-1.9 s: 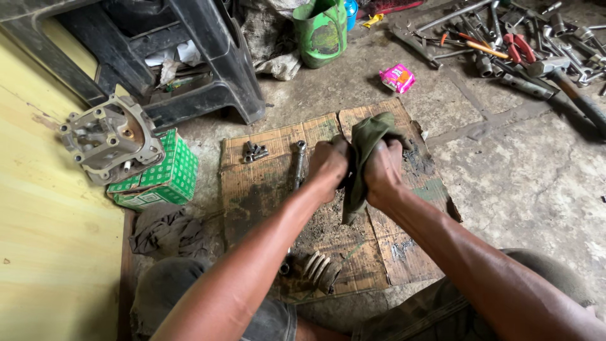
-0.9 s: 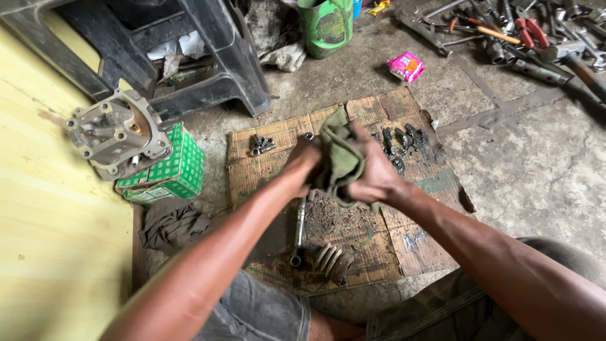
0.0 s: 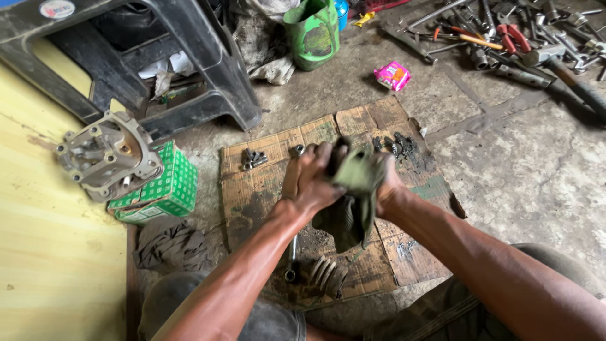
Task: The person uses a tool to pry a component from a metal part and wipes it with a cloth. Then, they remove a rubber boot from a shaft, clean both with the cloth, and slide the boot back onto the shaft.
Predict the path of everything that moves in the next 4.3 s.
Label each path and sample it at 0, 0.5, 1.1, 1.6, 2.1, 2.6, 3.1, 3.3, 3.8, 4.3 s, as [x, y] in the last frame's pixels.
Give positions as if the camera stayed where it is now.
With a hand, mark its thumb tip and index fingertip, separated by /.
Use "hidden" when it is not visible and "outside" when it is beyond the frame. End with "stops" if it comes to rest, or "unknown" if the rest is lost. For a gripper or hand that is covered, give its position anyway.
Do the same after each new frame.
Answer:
olive green cloth: [355, 185] [372, 170] [349, 171] [369, 148] [353, 158] [340, 168] [335, 184] [332, 180] [322, 180] [334, 172]
black ribbed rubber boot: [337, 159] [341, 173] [323, 157] [345, 137] [286, 171] [299, 199] [301, 197] [301, 199] [302, 209] hidden
left hand: [343, 165]/[331, 152] [330, 155]/[326, 148] [314, 153]/[303, 143] [325, 145]/[318, 168] [270, 167]/[290, 152] [291, 183]/[318, 190] [308, 189]/[315, 194] [310, 193]/[315, 198] [322, 217]/[325, 217] [335, 212]/[330, 211]
right hand: [367, 150]/[355, 164] [363, 128]/[342, 147] [351, 144]/[329, 153] [378, 115]/[361, 122] [369, 149]/[350, 142] [351, 199]/[331, 151] [335, 207]/[330, 154] [328, 204]/[327, 157] [325, 201]/[315, 176] [331, 161]/[339, 168]

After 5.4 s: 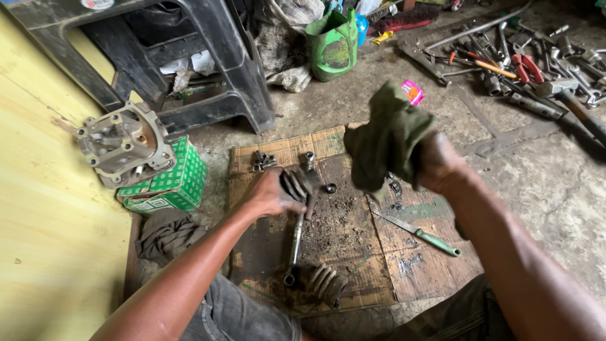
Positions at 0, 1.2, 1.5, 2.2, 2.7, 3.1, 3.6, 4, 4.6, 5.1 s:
olive green cloth: [388, 134] [366, 236] [359, 179] [352, 177] [340, 187] [356, 181] [344, 177] [349, 185] [362, 181] [348, 197]
black ribbed rubber boot: [297, 186] [319, 179] [325, 177] [316, 190] [316, 195] [316, 199] [317, 204] [320, 201] [317, 206] [314, 211]
left hand: [303, 215]/[284, 175] [352, 202]/[354, 190] [299, 182]/[318, 153] [297, 210]/[291, 189] [309, 201]/[311, 198] [332, 186]/[330, 173] [325, 202]/[324, 200] [337, 201]/[333, 210] [332, 176]/[333, 171] [329, 191]/[331, 207]
right hand: [405, 127]/[393, 131] [359, 180]/[352, 180] [380, 154]/[375, 155] [362, 186]/[349, 167] [328, 209]/[334, 181] [344, 197]/[346, 187] [341, 202]/[338, 179] [333, 209]/[326, 171] [337, 198]/[348, 190] [326, 205]/[320, 172]

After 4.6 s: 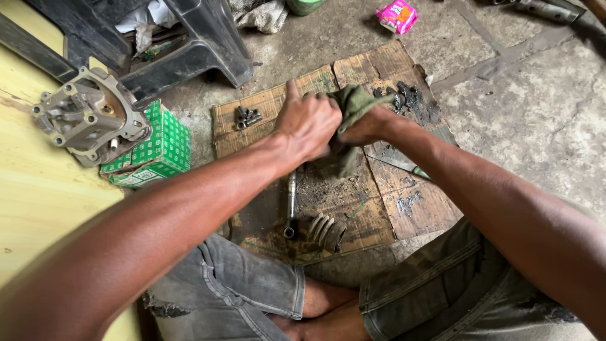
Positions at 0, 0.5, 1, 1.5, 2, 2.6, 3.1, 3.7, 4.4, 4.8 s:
olive green cloth: [350, 118] [335, 137] [342, 152] [347, 130] [337, 149] [341, 141] [343, 144] [344, 159] [340, 108] [376, 91]
black ribbed rubber boot: [305, 152] [302, 157] [306, 163] hidden hidden hidden hidden hidden hidden [295, 121]
left hand: [316, 117]/[316, 111] [315, 134]/[320, 151] [326, 146]/[334, 153] [302, 149]/[302, 140] [315, 168]/[329, 169] [314, 148]/[324, 153] [297, 144]/[299, 137] [327, 133]/[319, 116] [291, 119]/[295, 114] [274, 140]/[275, 100]
right hand: [326, 141]/[337, 131] [313, 149]/[302, 114] [316, 164]/[296, 124] [328, 158]/[317, 114] [316, 161]/[297, 136] [314, 161]/[286, 116] [320, 170]/[307, 109] [339, 108]/[331, 120] [340, 113]/[331, 119] [393, 76]/[389, 69]

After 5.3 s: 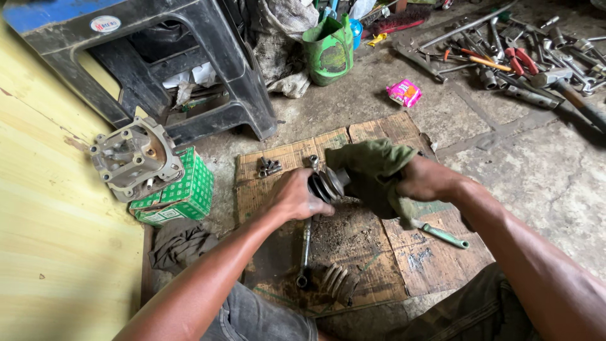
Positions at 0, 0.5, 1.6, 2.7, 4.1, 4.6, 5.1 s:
olive green cloth: [375, 172] [351, 176] [380, 161] [349, 188] [358, 181] [331, 190] [357, 196]
black ribbed rubber boot: [328, 184] [326, 192] hidden [322, 211] [336, 190] [312, 220] hidden
left hand: [326, 213]/[304, 170] [317, 217]/[325, 186] [343, 190]/[344, 193] [336, 220]/[343, 216] [328, 194]/[328, 186] [313, 227]/[328, 226] [329, 195]/[331, 188]
right hand: [393, 192]/[371, 168] [357, 168]/[350, 161] [370, 158]/[361, 158] [354, 201]/[340, 185] [354, 188]/[349, 175] [337, 230]/[330, 206] [362, 194]/[366, 191]

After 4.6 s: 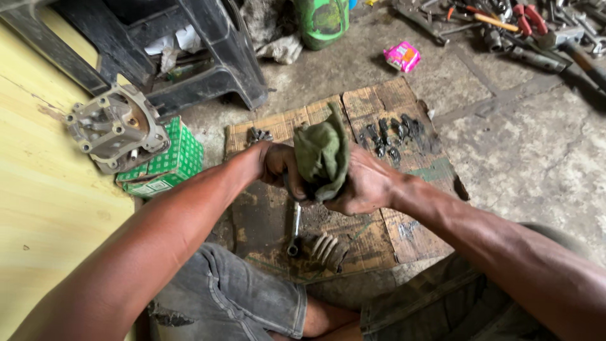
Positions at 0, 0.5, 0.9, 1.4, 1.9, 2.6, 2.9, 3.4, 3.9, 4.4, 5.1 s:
olive green cloth: [322, 154] [350, 162] [352, 155] [312, 155] [348, 143] [378, 129] [352, 146] [337, 178] [359, 196] [328, 198] [380, 146]
black ribbed rubber boot: [301, 186] hidden hidden hidden hidden [323, 157] [315, 164] hidden hidden hidden [316, 146]
left hand: [302, 192]/[318, 191] [321, 161]/[323, 154] [330, 138]/[328, 122] [299, 196]/[308, 200] [340, 172]/[331, 141] [302, 168]/[317, 134] [306, 186]/[307, 144] [325, 174]/[325, 168] [335, 149]/[333, 139] [316, 176]/[325, 169] [317, 156]/[312, 124]
right hand: [327, 195]/[320, 171] [355, 160]/[360, 157] [350, 145]/[350, 141] [324, 194]/[317, 165] [353, 137]/[336, 140] [384, 120]/[377, 116] [357, 162]/[348, 146] [345, 178]/[343, 159] [345, 150]/[340, 169] [334, 181]/[332, 159] [362, 116]/[352, 119]

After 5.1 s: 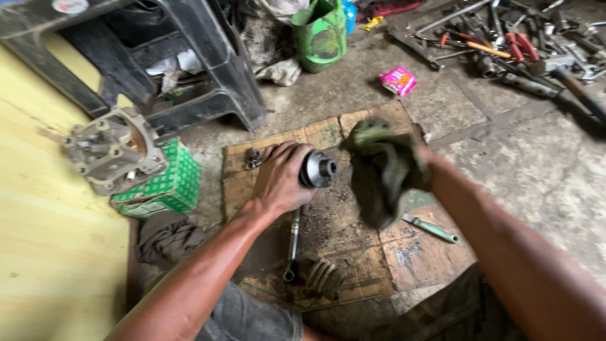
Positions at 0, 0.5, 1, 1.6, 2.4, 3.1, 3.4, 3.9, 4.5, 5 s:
olive green cloth: [382, 170] [354, 187] [341, 178] [379, 159] [340, 166] [345, 145] [342, 194] [372, 190] [334, 178] [364, 184]
black ribbed rubber boot: [318, 170] [317, 176] [317, 196] [314, 182] [316, 180] [317, 178] [324, 179] [337, 180] [318, 181] [332, 184]
left hand: [320, 180]/[315, 148] [292, 189]/[301, 150] [308, 198]/[309, 193] [322, 217]/[317, 184] [331, 189]/[319, 182] [324, 196]/[312, 171] [323, 202]/[321, 192] [335, 188]/[330, 157] [313, 183]/[305, 156] [336, 195]/[318, 172]
right hand: [364, 140]/[354, 143] [360, 157]/[350, 155] [340, 173]/[335, 167] [378, 127]/[366, 129] [343, 168]/[338, 161] [360, 149]/[345, 145] [337, 172]/[334, 161] [362, 170]/[356, 169] [340, 173]/[330, 167] [357, 166]/[351, 163]

